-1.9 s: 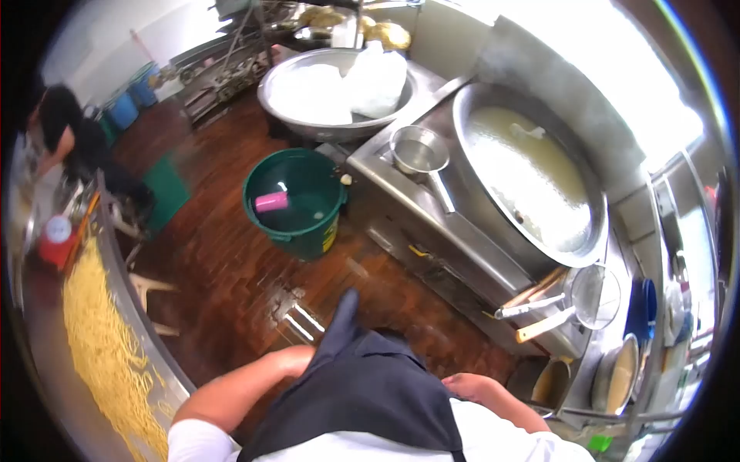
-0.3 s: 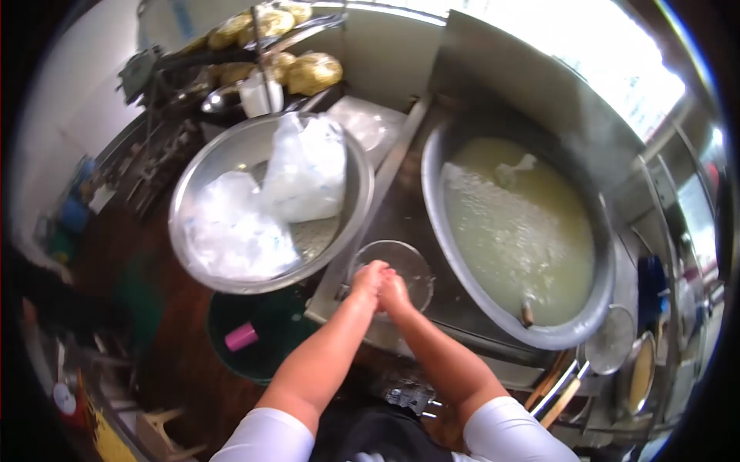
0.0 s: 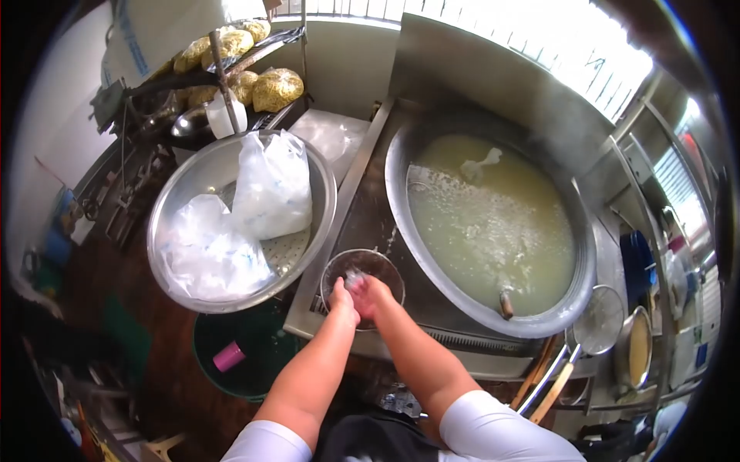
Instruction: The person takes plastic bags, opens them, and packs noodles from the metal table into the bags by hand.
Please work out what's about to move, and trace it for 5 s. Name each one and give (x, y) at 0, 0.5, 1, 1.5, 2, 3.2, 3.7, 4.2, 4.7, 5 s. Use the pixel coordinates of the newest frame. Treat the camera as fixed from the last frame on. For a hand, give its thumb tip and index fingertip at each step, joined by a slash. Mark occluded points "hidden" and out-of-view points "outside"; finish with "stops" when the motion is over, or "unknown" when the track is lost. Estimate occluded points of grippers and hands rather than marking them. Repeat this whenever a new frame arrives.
left hand: (340, 272)/(353, 276) (340, 272)/(359, 277) (256, 427)/(258, 431) outside outside (228, 443)/(224, 441) (242, 456)/(241, 455) outside/(231, 461) (234, 459)/(229, 459) (243, 460)/(240, 460)
right hand: (365, 270)/(355, 275) (358, 282)/(353, 283) (365, 279)/(367, 276) (313, 263)/(318, 258) (271, 382)/(282, 368) (268, 268)/(264, 260) (284, 201)/(284, 190) (296, 190)/(294, 175) (286, 169)/(289, 172) (291, 163)/(291, 153)

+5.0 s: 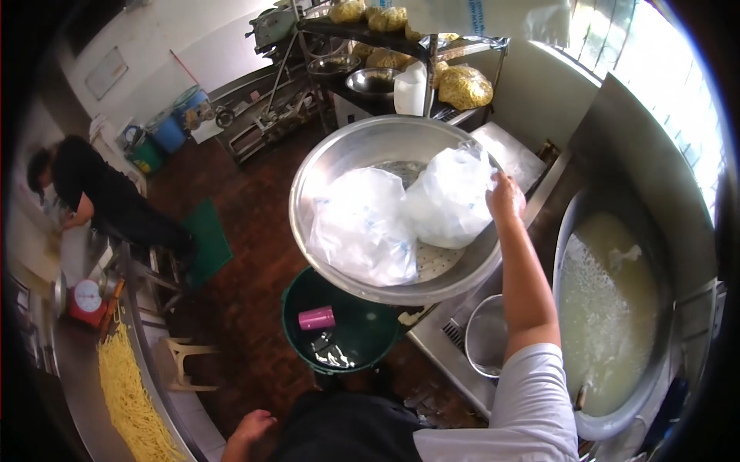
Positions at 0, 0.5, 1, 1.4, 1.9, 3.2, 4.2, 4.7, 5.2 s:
translucent plastic bag: hidden (473, 159) (472, 143) (301, 315) (294, 378) (296, 450) outside outside outside
left hand: (274, 418)/(267, 414) (269, 433)/(264, 430) (267, 381)/(269, 378) (259, 284)/(293, 274) (253, 352)/(274, 334) (248, 449)/(257, 434) outside/(186, 461) outside outside
right hand: (492, 185)/(494, 174) (479, 167)/(481, 166) (485, 165)/(491, 160) (357, 343)/(346, 332) (319, 430)/(330, 396) (317, 461)/(317, 450) outside outside outside

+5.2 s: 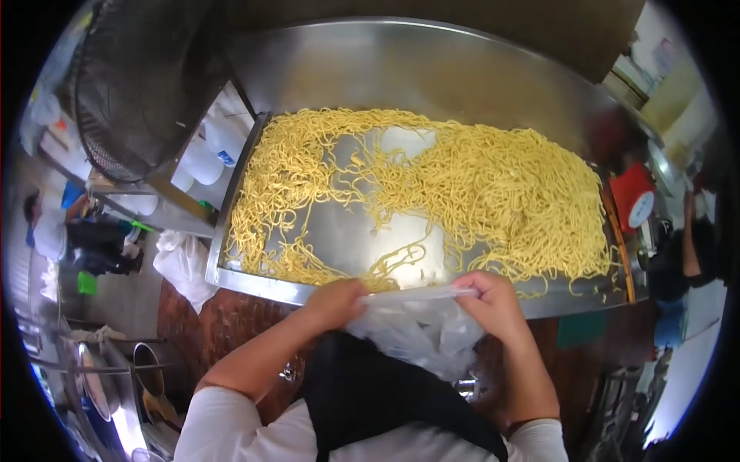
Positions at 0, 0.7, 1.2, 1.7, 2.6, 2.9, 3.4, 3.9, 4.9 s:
translucent plastic bag: (416, 326) (353, 300) (331, 283) (395, 269) (540, 374) (546, 408) (548, 437) (508, 396) (516, 272)
small pinch of noodle scraps: hidden (351, 161) (367, 151) (535, 258) (557, 383) (552, 401) (564, 458) hidden hidden
left hand: (363, 303)/(362, 291) (298, 276)/(318, 282) (292, 289)/(303, 274) (343, 229)/(361, 225) (469, 331)/(484, 325) (500, 367)/(508, 358) (520, 386)/(519, 372) (490, 387)/(508, 362) (462, 255)/(468, 261)
right hand: (458, 291)/(457, 283) (353, 160)/(353, 159) (362, 153)/(361, 144) (543, 247)/(540, 245) (559, 382)/(560, 374) (557, 401)/(558, 393) (568, 461)/(566, 456) (535, 381)/(547, 361) (477, 177)/(467, 160)

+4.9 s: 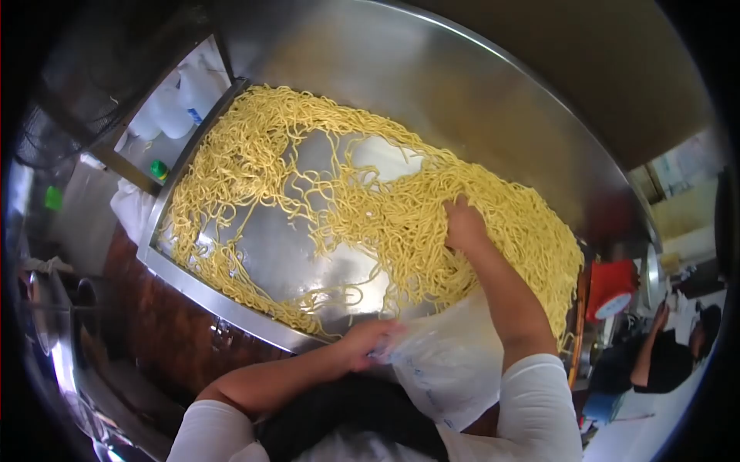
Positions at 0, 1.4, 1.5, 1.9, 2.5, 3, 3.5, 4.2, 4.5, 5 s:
translucent plastic bag: (451, 360) (390, 343) (374, 351) (360, 362) stops
bunch of yellow noodles: (430, 225) (318, 304) stops
left hand: (399, 321)/(405, 328) (347, 271)/(351, 271) (329, 290)/(322, 281) (244, 379)/(246, 366) (242, 461)/(246, 457) outside/(270, 460) outside/(265, 460) (209, 439)/(213, 435) (201, 411)/(209, 405) (245, 348)/(259, 341)
right hand: (451, 232)/(447, 206) (393, 237)/(387, 223) (364, 235)/(360, 226) (261, 266)/(258, 260) (153, 420)/(155, 416) (153, 412)/(155, 414) (159, 399)/(160, 400) (180, 393)/(183, 388) (210, 411)/(207, 399) (368, 324)/(350, 294)

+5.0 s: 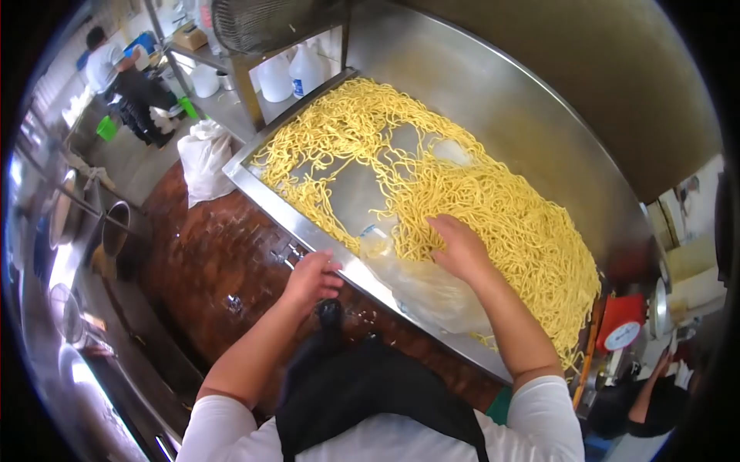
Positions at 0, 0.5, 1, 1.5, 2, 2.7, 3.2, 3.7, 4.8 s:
translucent plastic bag: (425, 289) (432, 274) (444, 261) (406, 235) (425, 211) (388, 242) (396, 226) (370, 250) (373, 210)
bunch of yellow noodles: (428, 219) (437, 206) (442, 198) (395, 236) (414, 227) (399, 225) (456, 214) (413, 223) (366, 209)
left hand: (327, 250)/(335, 255) (377, 244)/(364, 236) (389, 207)/(398, 208) (414, 183)/(409, 191) (454, 146)/(461, 160) (441, 248)/(445, 233) (389, 207)/(395, 200) (344, 234)/(342, 225) (427, 210)/(435, 178)
right hand: (441, 248)/(433, 219) (453, 236)/(453, 187) (448, 179)/(453, 177) (408, 249)/(395, 236) (418, 194)/(415, 186) (474, 239)/(472, 213) (553, 195)/(553, 188) (477, 203)/(475, 172) (376, 240)/(376, 214)

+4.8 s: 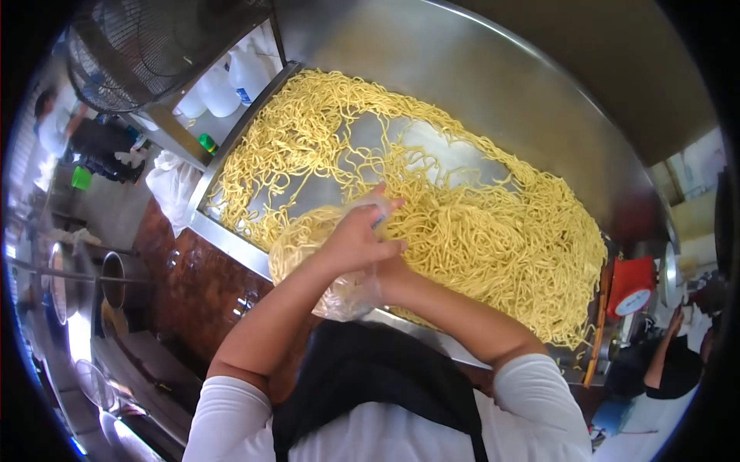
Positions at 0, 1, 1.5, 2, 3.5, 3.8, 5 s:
translucent plastic bag: (328, 266) (316, 279) (311, 294) (304, 295) (311, 270) (320, 256) (331, 256)
bunch of yellow noodles: (326, 252) (413, 230) (357, 250) (348, 250) (335, 239) (345, 228) (344, 234)
left hand: (396, 241)/(400, 199) (305, 236)/(311, 222) (291, 270)/(295, 258) (275, 259)/(269, 246) (298, 247)/(307, 183) (399, 261)/(412, 215) (304, 242)/(294, 225)
right hand: (346, 281)/(340, 251) (558, 193)/(561, 184) (434, 215)/(430, 207) (435, 218)/(433, 178) (383, 221)/(386, 197) (363, 203)/(361, 179) (539, 200)/(538, 187)

